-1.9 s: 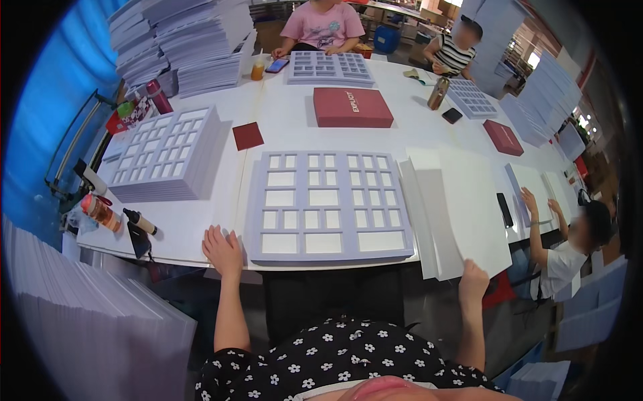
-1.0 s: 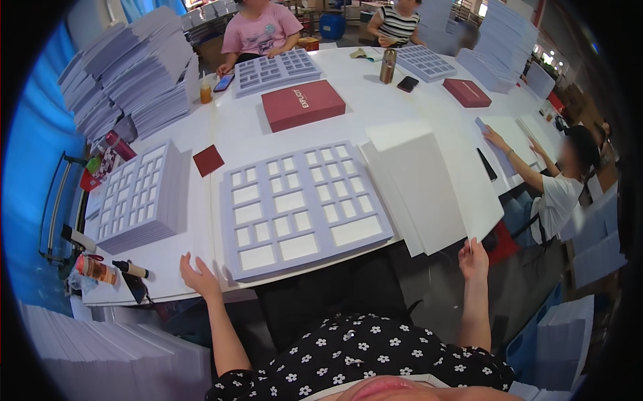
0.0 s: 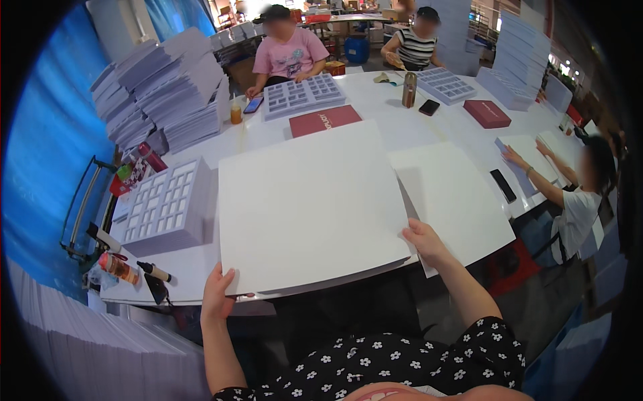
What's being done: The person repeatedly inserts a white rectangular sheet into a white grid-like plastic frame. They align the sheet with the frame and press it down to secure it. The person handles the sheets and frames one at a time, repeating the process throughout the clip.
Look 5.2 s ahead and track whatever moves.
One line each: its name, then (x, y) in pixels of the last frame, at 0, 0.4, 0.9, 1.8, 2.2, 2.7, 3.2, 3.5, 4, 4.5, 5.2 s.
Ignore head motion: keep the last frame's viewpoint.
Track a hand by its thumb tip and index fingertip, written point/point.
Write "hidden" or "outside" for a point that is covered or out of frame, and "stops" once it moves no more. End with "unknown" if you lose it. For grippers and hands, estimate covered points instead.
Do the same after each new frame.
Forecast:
white rectangular sheet: (309, 209) (307, 199) (321, 209) (326, 219) (323, 219) (327, 215) (321, 224) (316, 228) (315, 228) (316, 233) (315, 237)
left hand: (232, 268)/(237, 259) (232, 254)/(227, 241) (243, 251)/(237, 237) unknown
right hand: (402, 231)/(395, 228) (395, 214)/(395, 206) (402, 233)/(402, 221) (402, 246)/(400, 233) (401, 247)/(399, 235) (400, 249)/(401, 234) (393, 276)/(396, 249) (394, 277)/(390, 253) (364, 293)/(366, 260) (350, 297)/(336, 270) (353, 294)/(338, 271)

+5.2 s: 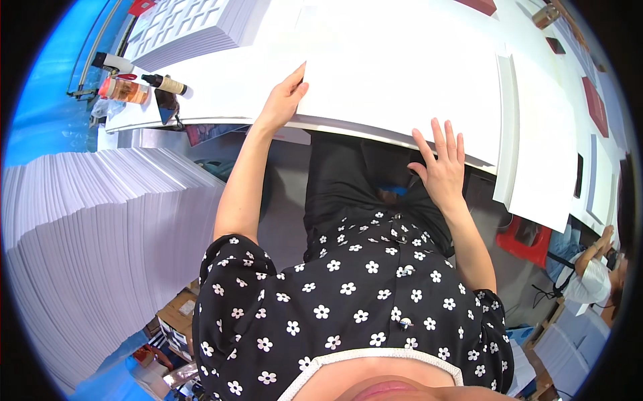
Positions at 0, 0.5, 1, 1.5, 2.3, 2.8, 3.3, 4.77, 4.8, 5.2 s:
white rectangular sheet: (402, 75) (414, 66) (418, 67) (417, 72) (414, 66) (409, 67) (406, 63) (415, 70) stops
left hand: (307, 83)/(307, 65) (302, 87)/(301, 68) (298, 86)/(296, 68) (286, 88)/(285, 69) (291, 82)/(287, 68) (311, 85)/(302, 72) (322, 61)/(315, 51) (335, 13)/(328, 1) (335, 13)/(328, 1) (329, 17)/(330, 0)
right hand: (414, 166)/(414, 131) (410, 167)/(414, 130) (432, 173)/(461, 143) (466, 157)/(488, 145) (466, 121)/(486, 110) (477, 126)/(493, 112) (487, 113)/(499, 97) (480, 116)/(493, 99) (480, 117)/(493, 99) (473, 110)/(491, 94)

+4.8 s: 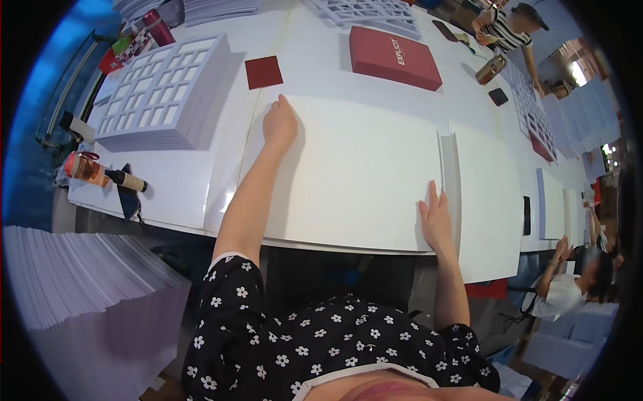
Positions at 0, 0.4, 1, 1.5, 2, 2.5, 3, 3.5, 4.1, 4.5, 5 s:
white rectangular sheet: (360, 170) (357, 174) (343, 164) (348, 163) (355, 166) (371, 175) stops
left hand: (285, 112)/(280, 97) (280, 116)/(281, 97) (292, 109)/(274, 97) (292, 108)/(271, 97) (277, 129)/(267, 110) (267, 228)/(262, 206) (266, 219)/(259, 199) (257, 212)/(253, 191) (268, 212)/(260, 192) (264, 219)/(256, 199) (255, 227)/(246, 205)
right hand: (421, 204)/(433, 184) (415, 200)/(432, 180) (375, 121)/(403, 110) (401, 192)/(425, 170) (397, 241)/(422, 214) (375, 244)/(381, 227) (425, 244)/(431, 232) (421, 230)/(426, 219) (428, 230)/(433, 220) (427, 239)/(431, 229) (426, 244)/(428, 235)

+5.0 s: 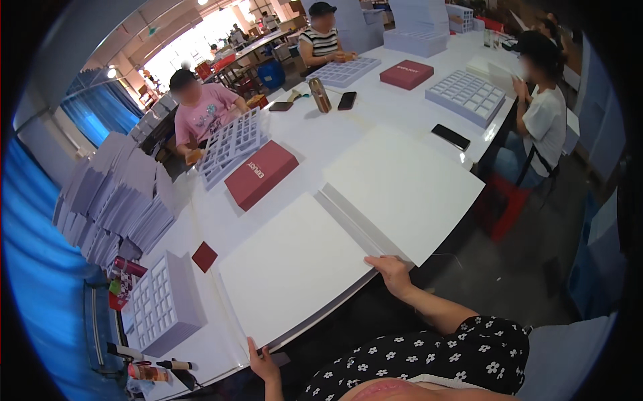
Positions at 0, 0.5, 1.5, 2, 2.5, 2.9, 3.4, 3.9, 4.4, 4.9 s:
white grid frame: (231, 146) (231, 146) (231, 146) (231, 146) (231, 146) (231, 146) (231, 146) (254, 183) (250, 179) (252, 281)
left hand: (266, 348)/(248, 339) (266, 347)/(248, 340) (252, 339)/(246, 331) (253, 336)/(248, 328) (255, 339)/(250, 329) (257, 340)/(251, 330) (233, 341)/(237, 333) (232, 340)/(238, 336) (235, 336)/(240, 334) (236, 330)/(241, 327)
right hand: (377, 265)/(369, 259) (379, 265)/(369, 258) (374, 264)/(368, 256) (375, 262)/(369, 251) (371, 262)/(369, 248) (372, 263)/(372, 248) (340, 209)/(347, 208) (292, 192)/(265, 179) (278, 193)/(257, 178) (329, 297)/(293, 276)

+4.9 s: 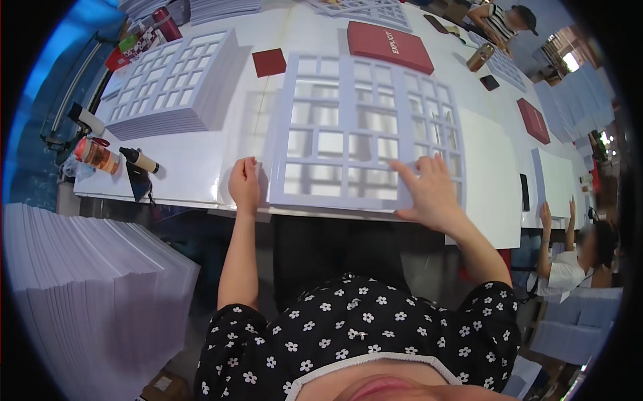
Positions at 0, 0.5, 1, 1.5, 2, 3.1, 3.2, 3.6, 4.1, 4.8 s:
white rectangular sheet: (490, 180) (490, 180) (490, 180) (490, 180) (490, 180) (485, 183) (486, 185) (513, 167) (380, 136) (363, 127)
white grid frame: (370, 132) (348, 147) (384, 157) (397, 160) (396, 144) (387, 145) (387, 145) (387, 145) hidden hidden
left hand: (248, 160)/(253, 160) (242, 156)/(246, 156) (263, 206)/(252, 190) (260, 200)/(254, 192) (261, 201)/(251, 193) (340, 215)/(347, 194) (343, 213)/(351, 195) (337, 194)/(348, 190) (241, 159)/(258, 146) (268, 165)/(263, 142)
right hand: (401, 210)/(396, 164) (375, 203)/(368, 162) (428, 218)/(448, 200) (431, 217)/(438, 206) (429, 220)/(440, 206) (497, 258)/(505, 261) (488, 260)/(487, 258) (505, 236)/(505, 235) (464, 196)/(462, 183) (435, 200)/(438, 183)

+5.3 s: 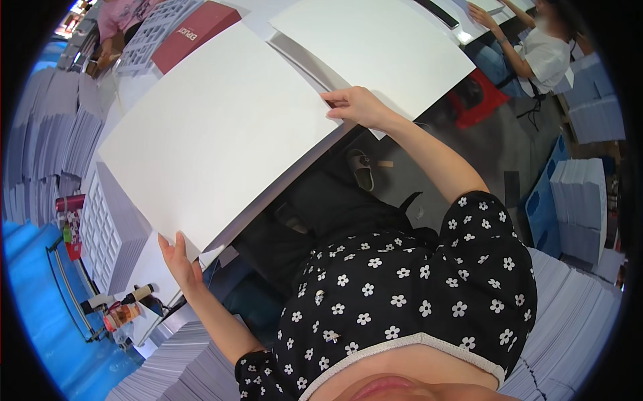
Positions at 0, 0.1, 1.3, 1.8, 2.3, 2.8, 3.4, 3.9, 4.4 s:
white rectangular sheet: (216, 128) (217, 130) (218, 145) (221, 145) (227, 144) (230, 143) (235, 141) (230, 146) (238, 139)
left hand: (180, 233)/(166, 220) (179, 232)/(166, 219) (184, 227)/(172, 216) (188, 226)/(169, 215) (187, 223)/(178, 209) (192, 222)/(182, 210) (190, 226)/(181, 217) stops
right hand: (329, 116)/(321, 97) (329, 115)/(322, 97) (320, 181)/(297, 148) (303, 197)/(269, 178) (303, 193)/(271, 177) (304, 193)/(272, 176) (299, 201)/(267, 179) (300, 193)/(268, 177) (303, 189)/(292, 146)

